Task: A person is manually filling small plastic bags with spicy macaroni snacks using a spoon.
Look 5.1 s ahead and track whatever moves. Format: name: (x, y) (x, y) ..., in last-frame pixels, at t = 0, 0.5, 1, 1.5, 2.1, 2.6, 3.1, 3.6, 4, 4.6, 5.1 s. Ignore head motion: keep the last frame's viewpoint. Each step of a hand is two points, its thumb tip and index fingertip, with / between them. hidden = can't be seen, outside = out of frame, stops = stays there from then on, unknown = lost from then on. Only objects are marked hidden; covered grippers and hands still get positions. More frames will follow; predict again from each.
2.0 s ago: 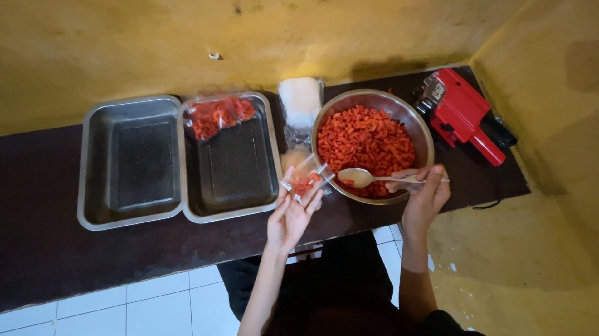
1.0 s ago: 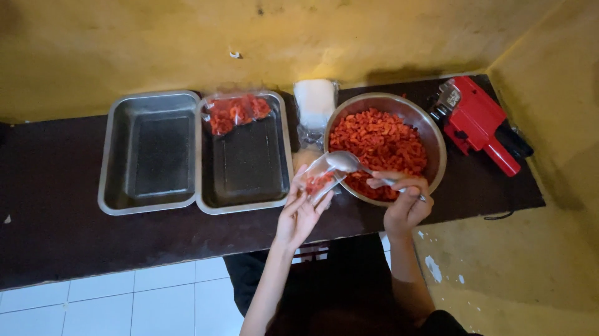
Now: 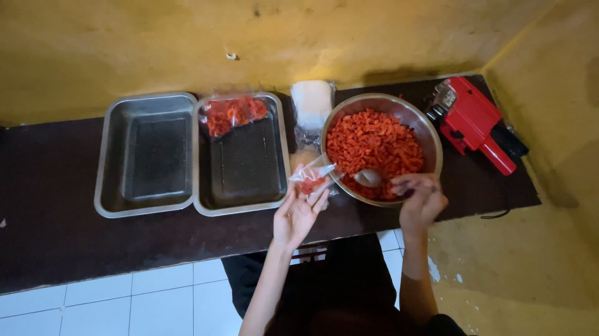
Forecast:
metal spoon: (391, 183) (390, 182) (393, 178) (369, 171) (387, 180) (387, 176) (381, 168) (394, 169) (379, 163) (377, 169) (357, 173)
left hand: (293, 189)/(297, 164) (289, 188)/(297, 164) (290, 187)/(293, 169) (290, 188)/(296, 165) (290, 190)/(292, 171) (291, 190)/(292, 173) (291, 190)/(292, 176) (289, 189)/(292, 175) (287, 190)/(297, 165) (287, 189)/(295, 166) (309, 194)/(308, 169)
right hand: (433, 177)/(408, 190) (443, 173)/(420, 184) (451, 170)/(426, 180) (419, 178)/(394, 183) (424, 171)/(401, 185) (439, 166)/(418, 176) (430, 155)/(411, 168) (451, 157)/(430, 169) (440, 157)/(417, 166) (437, 166)/(414, 175) (387, 166)/(368, 177)

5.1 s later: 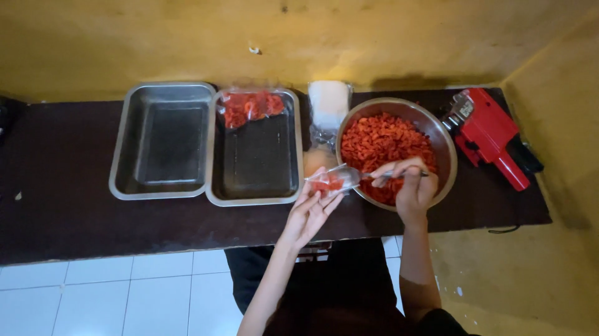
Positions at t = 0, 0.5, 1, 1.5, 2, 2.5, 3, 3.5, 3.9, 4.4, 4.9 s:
metal spoon: (373, 175) (380, 171) (368, 172) (411, 168) (395, 182) (394, 185) (396, 176) (404, 172) (378, 168) (372, 171) (404, 180)
left hand: (320, 193)/(321, 168) (318, 191)/(317, 170) (320, 191)/(319, 165) (318, 192)/(317, 163) (309, 189)/(311, 162) (306, 188)/(310, 162) (304, 186)/(310, 162) (303, 187)/(310, 163) (315, 189)/(319, 165) stops
right hand: (405, 170)/(383, 180) (431, 167)/(405, 173) (411, 168)/(387, 176) (475, 179)/(446, 175) (438, 177)/(411, 189) (443, 183)/(422, 193) (443, 168)/(423, 180) (466, 166)/(442, 177) (419, 158)/(400, 174) (407, 165)/(388, 172) (448, 172)/(424, 181)

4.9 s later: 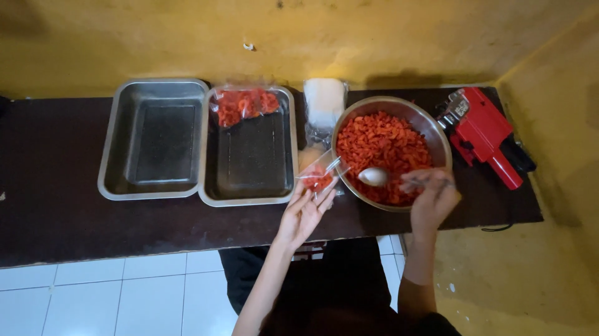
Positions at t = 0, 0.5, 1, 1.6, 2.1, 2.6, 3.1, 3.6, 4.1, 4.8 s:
metal spoon: (400, 180) (394, 179) (401, 178) (384, 168) (376, 170) (381, 172) (393, 176) (392, 182) (392, 176) (398, 184)
left hand: (311, 190)/(310, 172) (310, 190)/(311, 168) (308, 191)/(312, 169) (312, 193)/(315, 170) (315, 194)/(314, 170) (316, 193)/(316, 171) (308, 189)/(310, 170) (294, 183)/(303, 171) stops
right hand: (443, 173)/(419, 181) (447, 166)/(423, 181) (457, 164)/(436, 177) (436, 159)/(411, 174) (425, 170)/(397, 177) (433, 174)/(407, 178) (431, 172)/(408, 182) (441, 173)/(414, 186) (435, 172)/(409, 184) (454, 170)/(431, 184)

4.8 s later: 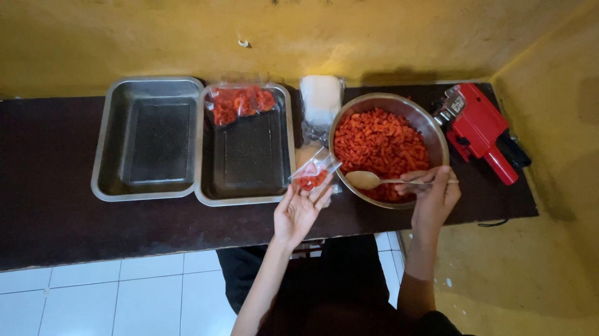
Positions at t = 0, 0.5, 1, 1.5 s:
metal spoon: (395, 181) (384, 176) (391, 175) (391, 166)
right hand: (450, 166)/(428, 181) (410, 177)/(393, 186) (442, 164)/(421, 176) (444, 155)/(423, 169)

